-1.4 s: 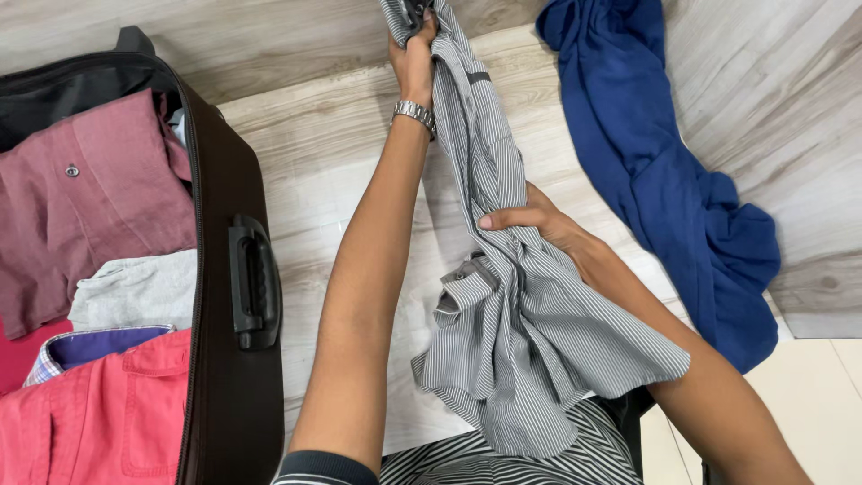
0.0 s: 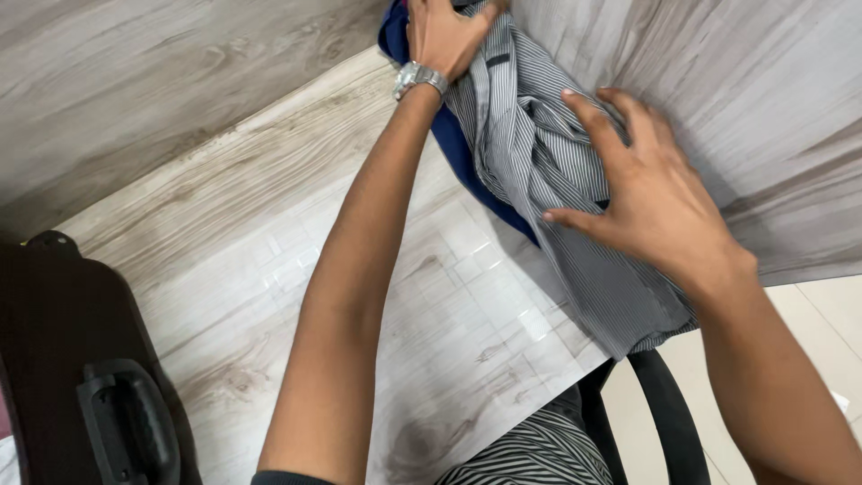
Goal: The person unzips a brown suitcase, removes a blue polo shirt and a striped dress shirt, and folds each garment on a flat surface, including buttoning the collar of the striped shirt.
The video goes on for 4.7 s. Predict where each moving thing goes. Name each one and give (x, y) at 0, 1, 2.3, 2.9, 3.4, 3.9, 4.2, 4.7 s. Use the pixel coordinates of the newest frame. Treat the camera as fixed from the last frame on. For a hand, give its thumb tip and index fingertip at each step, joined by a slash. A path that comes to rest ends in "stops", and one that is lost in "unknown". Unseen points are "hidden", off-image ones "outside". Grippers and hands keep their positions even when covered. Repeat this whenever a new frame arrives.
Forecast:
grey and white striped dress shirt: (559, 182) (542, 176) (544, 162) (532, 196) stops
left hand: (500, 5)/outside (465, 87)/(401, 31) (486, 68)/(435, 29) (381, 252)/(379, 207) outside outside outside outside
right hand: (547, 226)/(569, 92) (528, 215)/(545, 113) (502, 192)/(487, 146) (386, 231)/(384, 175) (1, 445)/(3, 403) outside outside outside

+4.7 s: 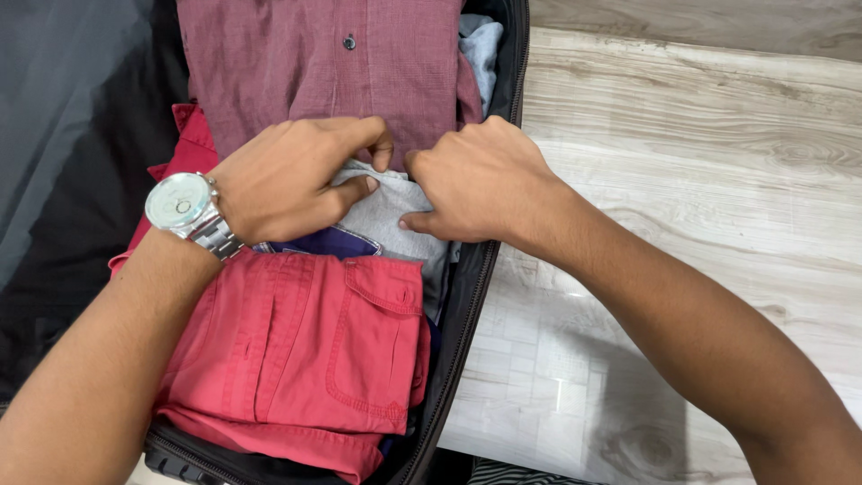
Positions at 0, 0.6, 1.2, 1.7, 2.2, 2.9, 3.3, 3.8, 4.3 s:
folded light grey T-shirt: (391, 216) (373, 179) (361, 128) (440, 62) (606, 111) (749, 213) (744, 201) (722, 210) (807, 166)
left hand: (361, 196)/(371, 161) (331, 201)/(347, 138) (325, 135)/(313, 104) (376, 126)/outside (469, 203)/(451, 128) (742, 123)/(796, 61) (703, 199)/(720, 139) (689, 192)/(691, 159) (765, 101)/(788, 76)
right hand: (408, 232)/(446, 190) (401, 177)/(407, 128) (379, 168)/(380, 99) outside outside outside outside (829, 196)/outside outside

